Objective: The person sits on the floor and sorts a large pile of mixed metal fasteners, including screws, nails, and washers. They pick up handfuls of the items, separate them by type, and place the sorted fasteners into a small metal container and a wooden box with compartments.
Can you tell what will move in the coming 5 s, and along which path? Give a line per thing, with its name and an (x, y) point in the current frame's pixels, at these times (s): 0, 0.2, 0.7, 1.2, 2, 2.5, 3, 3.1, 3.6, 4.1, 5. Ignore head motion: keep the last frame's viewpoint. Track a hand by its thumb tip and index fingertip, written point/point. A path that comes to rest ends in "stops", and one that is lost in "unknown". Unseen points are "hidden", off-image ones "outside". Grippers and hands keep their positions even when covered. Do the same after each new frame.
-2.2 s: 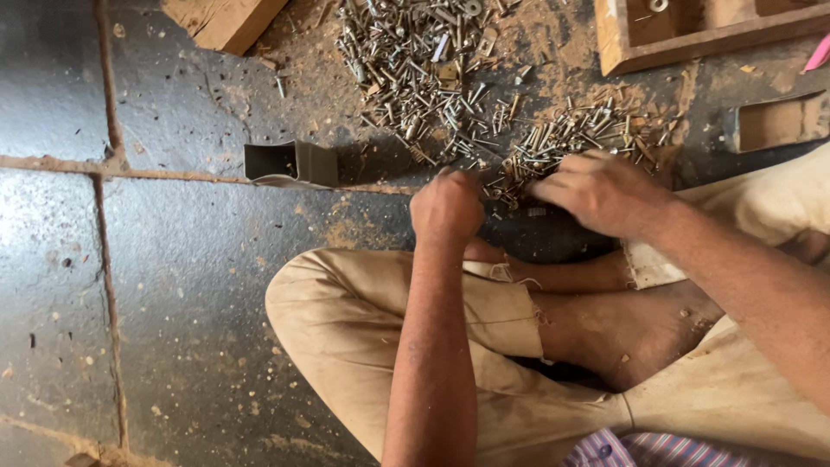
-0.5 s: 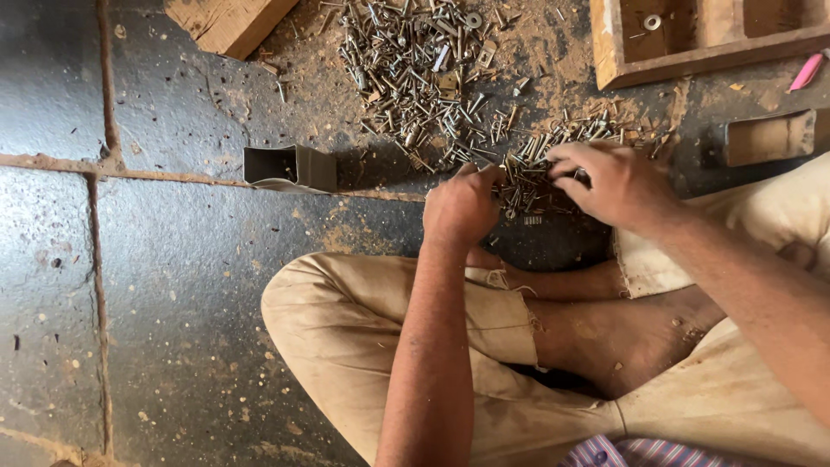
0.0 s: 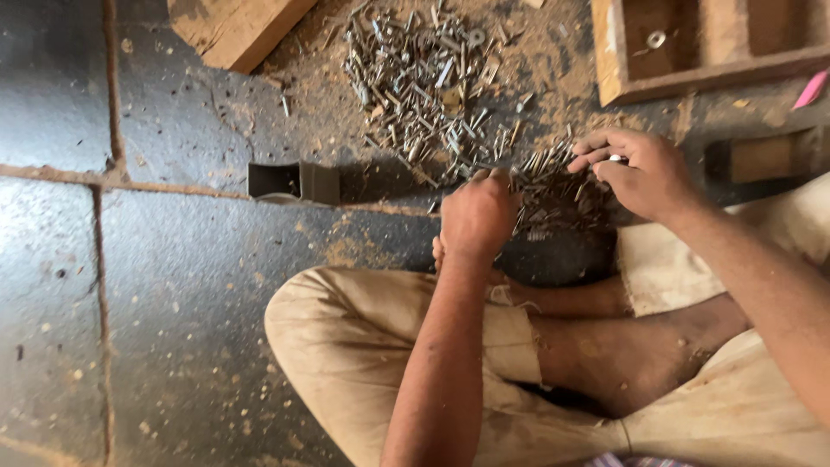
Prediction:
handful of metal screws: hidden hidden hidden (496, 180) hidden hidden hidden hidden (646, 324) (649, 331) (531, 266)
left hand: (517, 193)/(503, 182) (499, 197)/(502, 183) (485, 176)/(500, 168) (503, 177)/(507, 177) (513, 201)/(506, 205) (500, 195)/(515, 206) (501, 178)/(530, 184) (530, 169)/(582, 185) (645, 276)/(657, 318) (662, 286)/(646, 338) (553, 200)/(550, 223)
right hand: (597, 166)/(576, 149) (555, 164)/(552, 147) (552, 155)/(531, 158) (554, 130)/(542, 134) (624, 135)/(625, 134) (732, 118)/(721, 134) (600, 166)/(599, 177) (595, 214)/(595, 204) (646, 213)/(653, 196) (590, 183)/(585, 173) (613, 155)/(613, 122)

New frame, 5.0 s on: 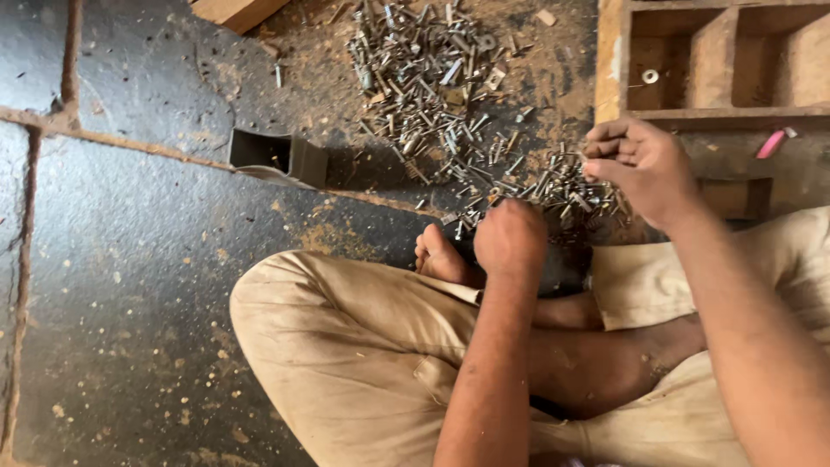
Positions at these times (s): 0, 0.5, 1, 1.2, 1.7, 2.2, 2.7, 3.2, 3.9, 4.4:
handful of metal screws: (513, 263) (467, 233) (450, 229) (459, 226) (488, 220) (475, 222) (515, 237) (496, 230) (491, 220) (494, 207)
left hand: (529, 206)/(523, 228) (463, 209)/(472, 218) (430, 196)/(449, 217) (441, 195)/(461, 210) (467, 187)/(493, 191) (455, 188)/(481, 202) (501, 203)/(532, 214) (485, 205)/(506, 209) (478, 182)/(496, 199) (474, 174)/(494, 186)
right hand: (588, 169)/(591, 140) (553, 191)/(527, 172) (547, 178)/(535, 185) (543, 174)/(532, 174) (504, 219)/(483, 194) (557, 211)/(543, 189) (556, 207)/(556, 175) (567, 220)/(552, 205) (637, 179)/(650, 153) (591, 225)/(575, 193)

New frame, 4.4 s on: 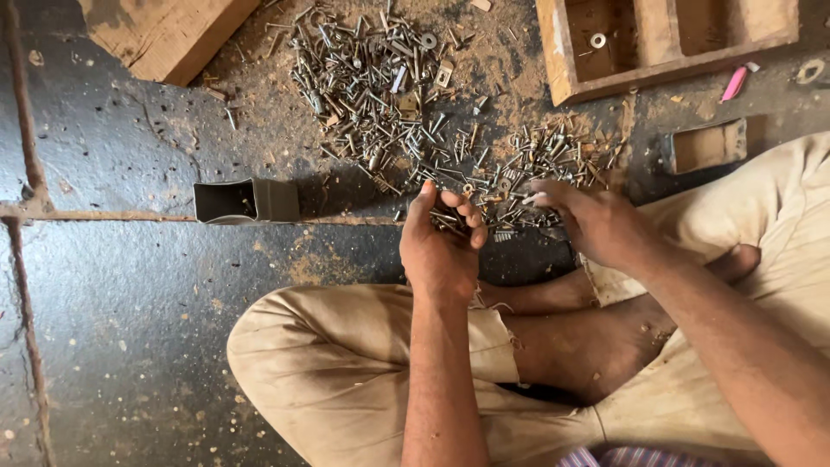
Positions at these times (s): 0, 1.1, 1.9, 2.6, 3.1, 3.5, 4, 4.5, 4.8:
handful of metal screws: (449, 219) (464, 225) (459, 228) (463, 230) (461, 232) (460, 232) (465, 232) (470, 237) (482, 239)
left hand: (423, 188)/(444, 199) (443, 192)/(470, 205) (440, 194)/(464, 206) (444, 196)/(470, 208) (445, 197)/(469, 209) (442, 199)/(467, 211) (448, 198)/(470, 212) (456, 200)/(478, 215) (474, 201)/(496, 217)
right hand: (561, 212)/(539, 182) (539, 153)/(526, 133) (535, 151)/(524, 137) (533, 176)/(520, 157) (517, 180)/(511, 145) (511, 175)/(517, 148) (614, 106)/(598, 94) (544, 145)/(547, 140) (555, 157)/(557, 145)

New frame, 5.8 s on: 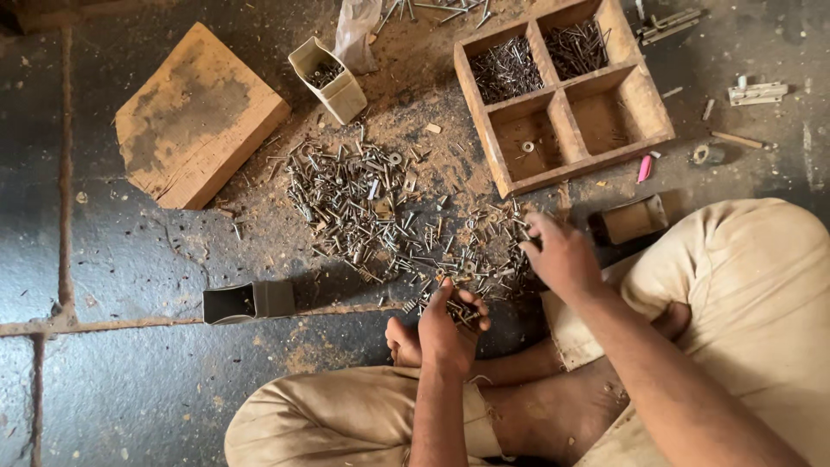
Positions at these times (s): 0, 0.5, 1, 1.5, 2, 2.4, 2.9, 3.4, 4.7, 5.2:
handful of metal screws: (462, 311) (467, 309) (454, 303) (451, 302) (453, 301) (453, 303) stops
right hand: (524, 242)/(529, 220) (526, 227)/(530, 216) (536, 246)/(533, 219) (531, 251)/(502, 237) (515, 257)/(511, 237) (489, 269)/(488, 247) (511, 239)/(504, 223) (530, 273)/(507, 247) (533, 259)/(487, 257) (512, 256)/(481, 260)

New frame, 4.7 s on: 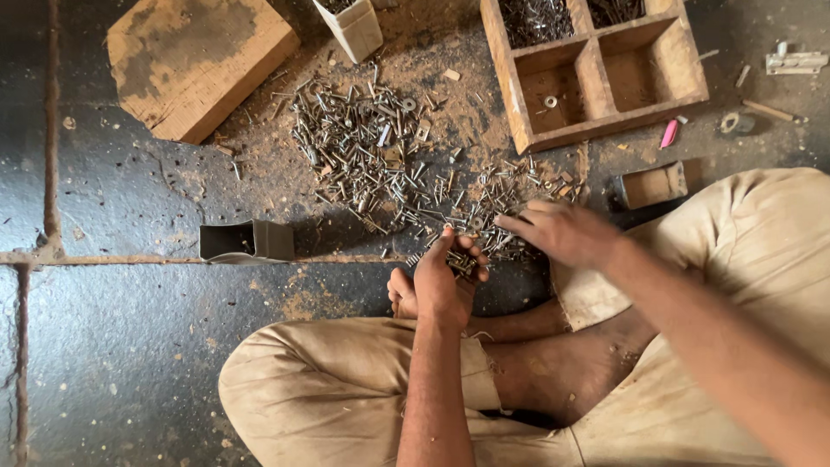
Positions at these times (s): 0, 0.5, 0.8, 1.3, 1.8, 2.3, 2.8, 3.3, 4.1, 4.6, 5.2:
handful of metal screws: (462, 262) (459, 260) (464, 264) (466, 262) (462, 265) (482, 277) (479, 276) (476, 276) (474, 268) (442, 261) (406, 255)
left hand: (445, 232)/(462, 242) (445, 230)/(460, 241) (449, 234)/(466, 246) (451, 232)/(466, 243) (446, 234)/(464, 246) (467, 242)/(488, 253) (484, 256)/(508, 270) (459, 245)/(473, 247) (458, 240)/(478, 245) (418, 241)/(434, 241) (375, 234)/(397, 233)
right hand: (549, 222)/(502, 217) (528, 217)/(496, 219) (540, 206)/(527, 181) (555, 230)/(541, 220) (541, 230)/(528, 217) (558, 228)/(545, 207) (496, 308)/(495, 279) (549, 209)/(558, 178) (543, 204)/(553, 176) (506, 264)/(518, 211) (553, 235)/(569, 194)

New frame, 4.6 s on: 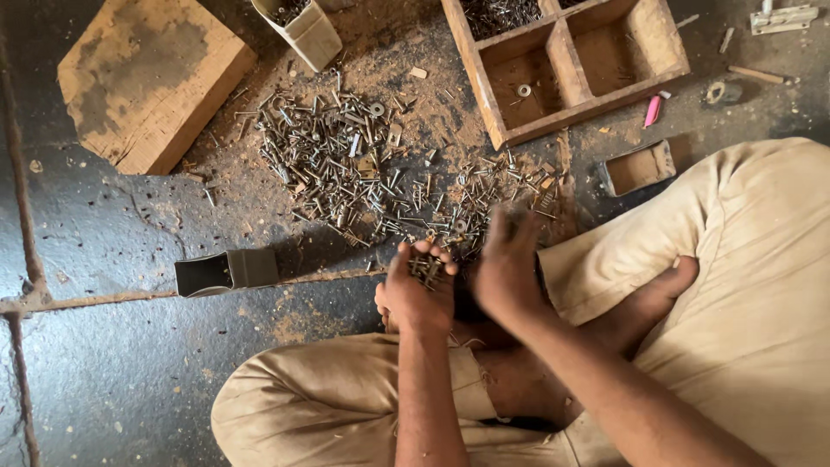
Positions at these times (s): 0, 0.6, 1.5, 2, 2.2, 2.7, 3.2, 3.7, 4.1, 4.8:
handful of metal screws: (425, 267) (386, 267) (373, 267) (197, 277) (171, 287) (343, 278) (336, 270) (340, 268) (337, 270) (381, 281)
left hand: (400, 249)/(415, 248) (352, 249)/(374, 247) (339, 247)/(360, 247) (138, 253)/(171, 265) (117, 266)/(146, 276) (304, 246)/(330, 260) (305, 240)/(331, 250) (307, 238)/(333, 249) (304, 238)/(331, 251) (356, 247)/(378, 258)
right hand: (494, 261)/(501, 206) (539, 227)/(551, 184) (522, 245)/(505, 213) (594, 178)/(588, 160) (497, 266)/(486, 239) (488, 254)/(481, 235) (508, 256)/(500, 227) (512, 252)/(503, 223) (519, 220)/(521, 199) (696, 170)/(679, 137)

